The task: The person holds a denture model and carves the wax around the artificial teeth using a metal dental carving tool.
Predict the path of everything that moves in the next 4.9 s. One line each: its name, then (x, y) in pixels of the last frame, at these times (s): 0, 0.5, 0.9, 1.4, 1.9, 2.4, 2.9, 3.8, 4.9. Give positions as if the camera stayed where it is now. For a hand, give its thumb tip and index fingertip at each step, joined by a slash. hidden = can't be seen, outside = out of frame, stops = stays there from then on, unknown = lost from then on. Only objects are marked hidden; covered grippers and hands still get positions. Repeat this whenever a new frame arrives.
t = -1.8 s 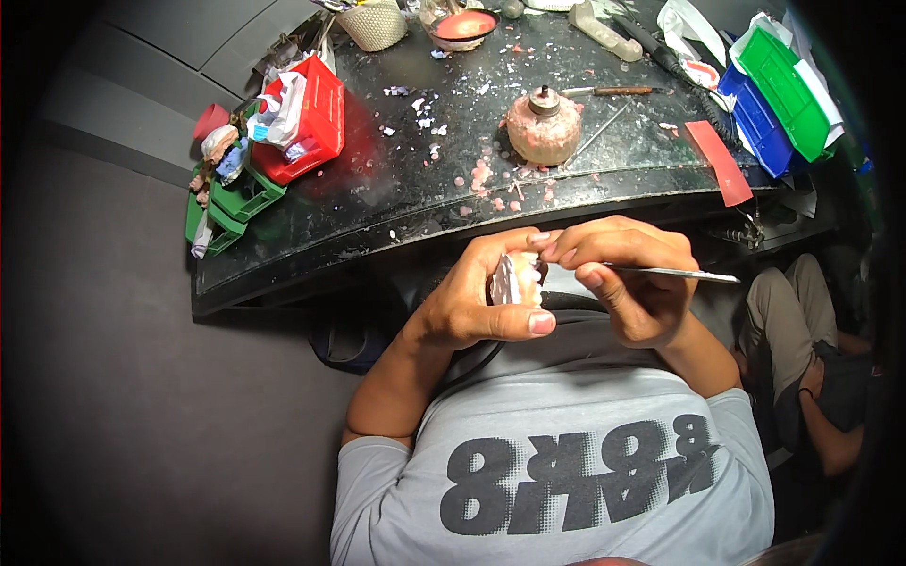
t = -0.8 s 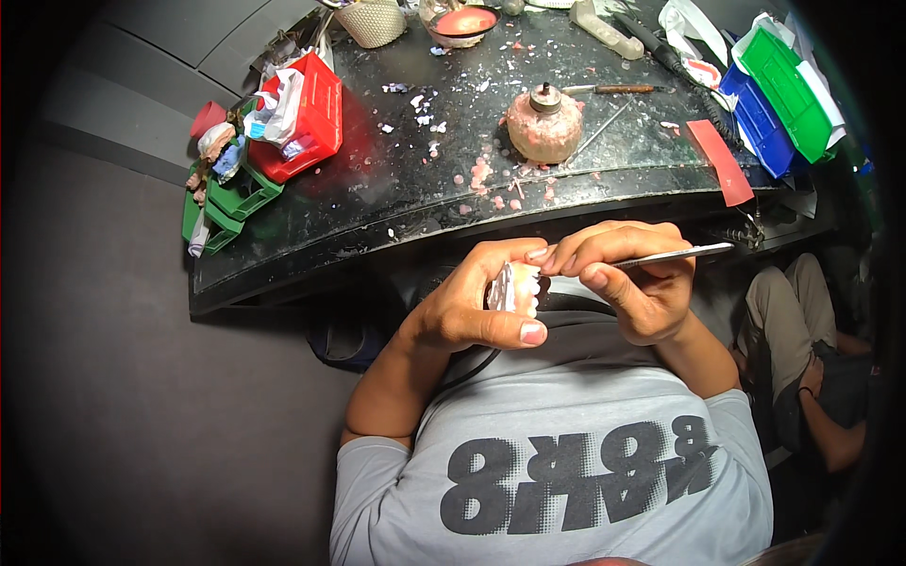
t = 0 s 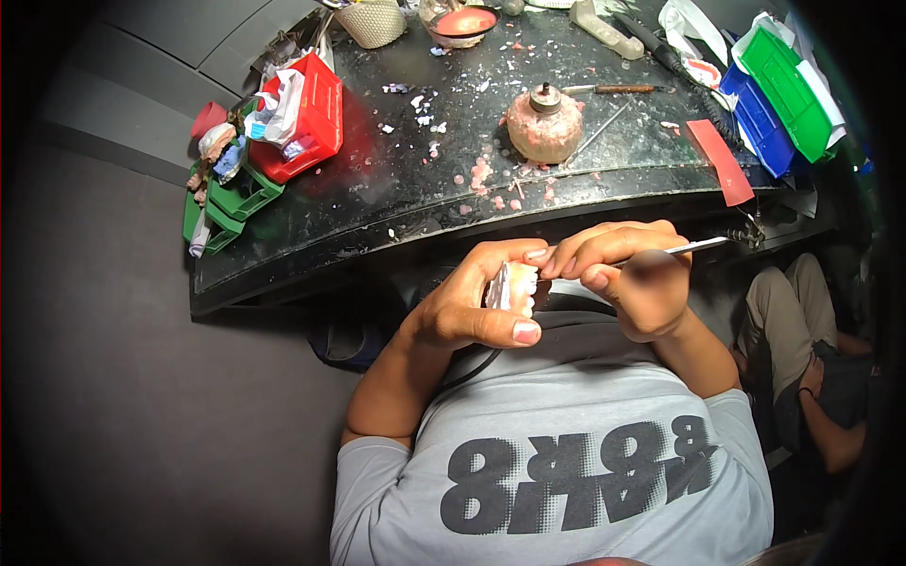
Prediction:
pink wax denture model: (512, 289) (515, 263) (517, 242) (512, 246) (510, 246) (511, 250) (511, 251) (515, 254) (508, 243)
flat-handled metal carving knife: (637, 258) (659, 211) (671, 230) (615, 310) (615, 313) (618, 307) (627, 299) (631, 288) (625, 302)
left hand: (532, 331)/(555, 277) (547, 295)/(519, 259) (553, 257)/(532, 209) (547, 255)/(537, 201) (530, 251)/(533, 201) (531, 258)/(537, 208) (547, 270)/(538, 218) (545, 279)/(553, 234) (541, 251)/(533, 201)
right hand: (580, 267)/(569, 267) (645, 220)/(616, 200) (629, 252)/(625, 221) (557, 278)/(555, 254) (547, 273)/(553, 254) (558, 269)/(555, 253) (560, 270)/(558, 253) (565, 270)/(561, 251) (553, 273)/(559, 243)

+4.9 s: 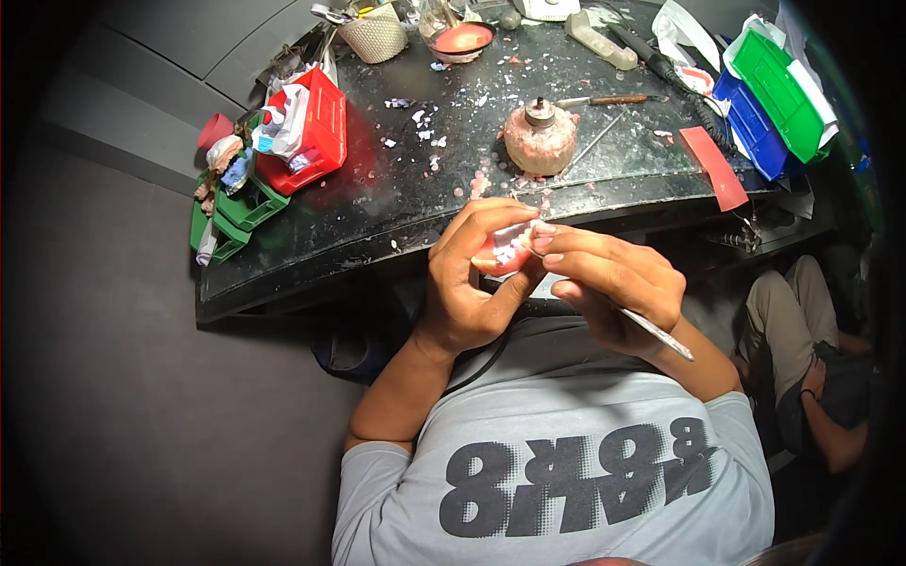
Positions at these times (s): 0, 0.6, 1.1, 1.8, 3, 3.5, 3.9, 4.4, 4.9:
pink wax denture model: (505, 253) (505, 253) (505, 255) (505, 258) (506, 280) (504, 276) (502, 271) (503, 261) (509, 274)
flat-handled metal carving knife: (617, 307) (607, 310) (611, 310) (622, 299) (617, 255) (613, 254) (622, 237) (617, 310) (625, 305)
left hand: (537, 261)/(528, 212) (524, 258)/(525, 208) (541, 266)/(528, 217) (548, 271)/(528, 221) (547, 307)/(516, 237) (546, 307)/(515, 238) (545, 305)/(514, 236) (557, 291)/(521, 226) (535, 317)/(528, 232)
right hand: (548, 280)/(553, 251) (539, 278)/(546, 251) (546, 277)/(551, 255) (554, 274)/(556, 254) (563, 274)/(548, 266) (562, 269)/(548, 265) (582, 244)/(568, 239) (556, 290)/(555, 264) (559, 290)/(559, 266)

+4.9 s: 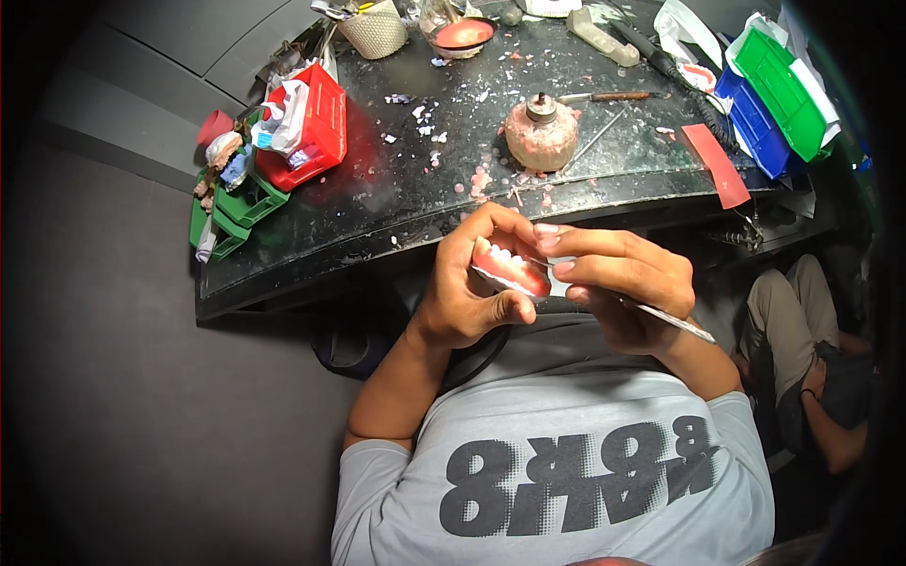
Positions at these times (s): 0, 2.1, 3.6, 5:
pink wax denture model: (510, 270) (506, 303) (514, 246) (517, 250)
left hand: (537, 314)/(529, 228) (477, 282)/(564, 286) (540, 262)/(527, 199) (536, 254)/(530, 203)
right hand: (560, 286)/(560, 263) (558, 302)/(560, 292) (565, 262)/(565, 241) (560, 273)/(555, 244)

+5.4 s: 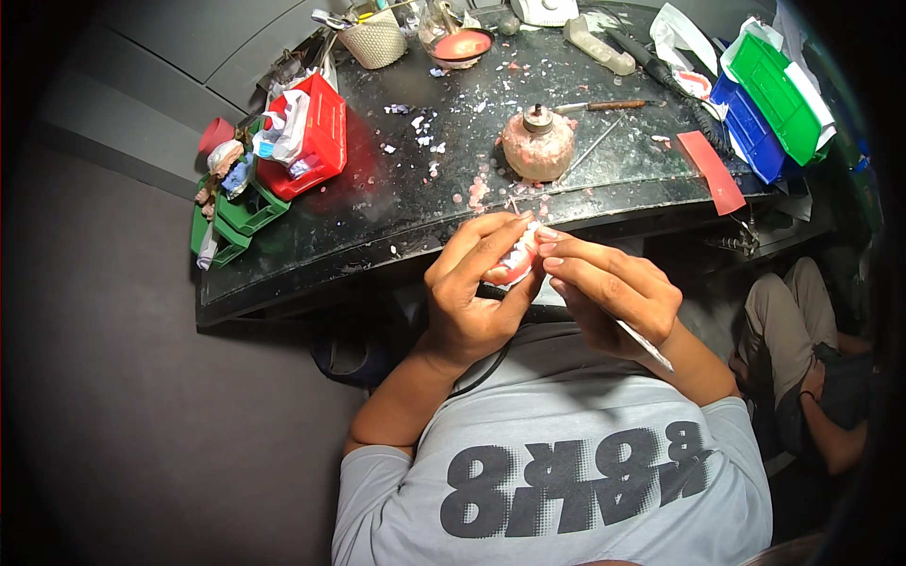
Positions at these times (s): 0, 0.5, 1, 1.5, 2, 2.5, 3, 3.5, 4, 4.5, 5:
pink wax denture model: (515, 260) (513, 258) (514, 257) (512, 260) (522, 267) (514, 281) (514, 279) (515, 276) (522, 274) (515, 279) (522, 267)
flat-handled metal carving knife: (614, 318) (611, 313) (617, 310) (614, 312) (670, 283) (617, 336) (617, 336) (613, 333) (652, 304) (612, 330) (669, 299)
left hand: (534, 263)/(531, 214) (528, 258)/(525, 214) (534, 262)/(529, 222) (534, 269)/(531, 224) (545, 280)/(536, 234) (543, 287)/(541, 237) (544, 297)/(537, 238) (541, 289)/(536, 236) (547, 287)/(540, 240) (541, 285)/(542, 235) (541, 267)/(534, 225)
right hand: (557, 276)/(555, 254) (556, 274)/(554, 252) (560, 271)/(557, 252) (559, 268)/(553, 253) (627, 266)/(616, 242) (554, 307)/(557, 284) (552, 305)/(554, 282) (549, 297)/(553, 276) (608, 295)/(601, 258) (549, 312)/(554, 281) (606, 272)/(602, 239)

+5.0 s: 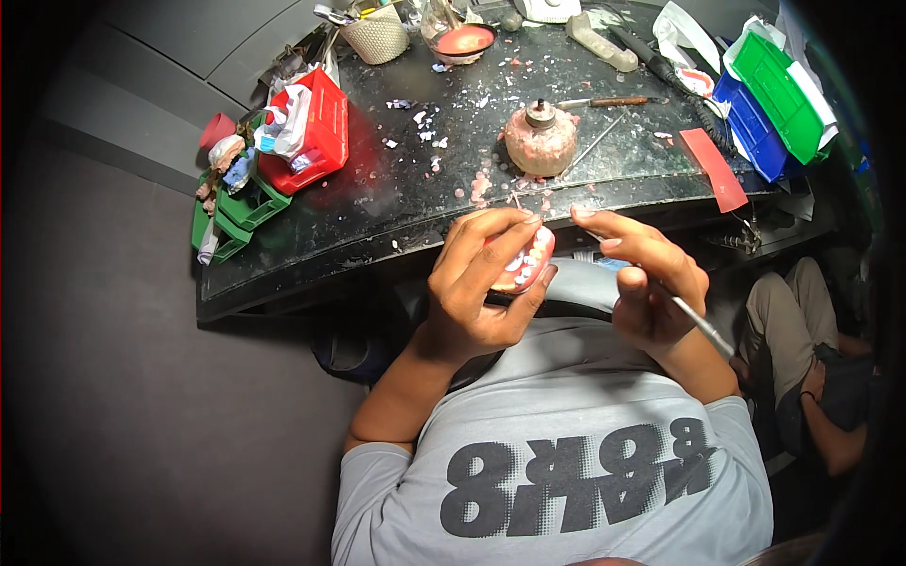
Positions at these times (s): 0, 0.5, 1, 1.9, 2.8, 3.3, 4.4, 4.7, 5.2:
pink wax denture model: (524, 262) (519, 262) (521, 264) (519, 262) (515, 252) (502, 270) (502, 272) (506, 266) (513, 273)
flat-handled metal carving knife: (671, 294) (629, 297) (607, 321) (616, 324) (627, 308) (628, 283) (624, 271) (654, 227) (632, 293)
left hand: (543, 262)/(535, 220) (548, 272)/(539, 221) (538, 266)/(533, 211) (540, 270)/(536, 220) (548, 270)/(524, 219) (560, 290)/(495, 247) (550, 287)/(494, 248) (557, 300)/(503, 228) (543, 310)/(538, 234)
right hand: (608, 267)/(604, 234) (568, 289)/(571, 248) (551, 285)/(555, 261) (555, 283)/(561, 261) (566, 272)/(568, 255) (569, 276)/(563, 260) (566, 276)/(553, 271) (620, 237)/(605, 221) (563, 288)/(560, 269)

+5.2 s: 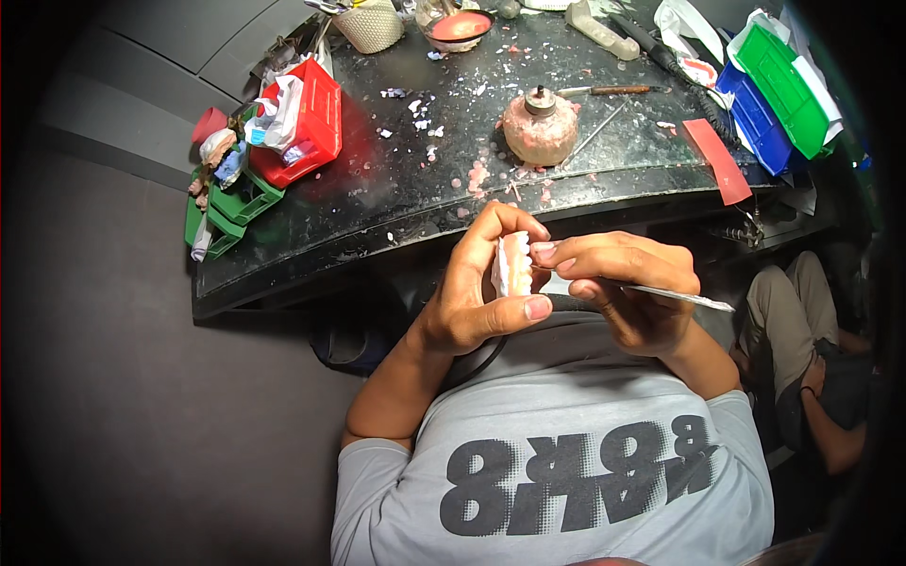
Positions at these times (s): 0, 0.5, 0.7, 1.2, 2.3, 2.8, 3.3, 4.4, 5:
pink wax denture model: (512, 266) (513, 264) (507, 260) (510, 251) (508, 276) (508, 275) (508, 274) (493, 221) (489, 220)
flat-handled metal carving knife: (637, 289) (675, 261) (631, 309) (634, 289) (623, 305) (622, 307) (627, 291) hidden (645, 159)
thin metal wax carver: (593, 136) (593, 136) (593, 136) (593, 136) (593, 136) (593, 136) (593, 136) (590, 139) (629, 71)
left hand: (544, 305)/(539, 225) (558, 318)/(530, 229) (564, 312)/(515, 225) (564, 286)/(509, 218) (524, 310)/(529, 237) unknown
right hand: (565, 283)/(562, 263) (640, 244)/(593, 207) (569, 324)/(534, 261) (570, 273)/(573, 243) (551, 301)/(554, 279) (550, 301)/(554, 280) (555, 303)/(556, 287) (601, 126)/(601, 119) (633, 61)/(627, 58)

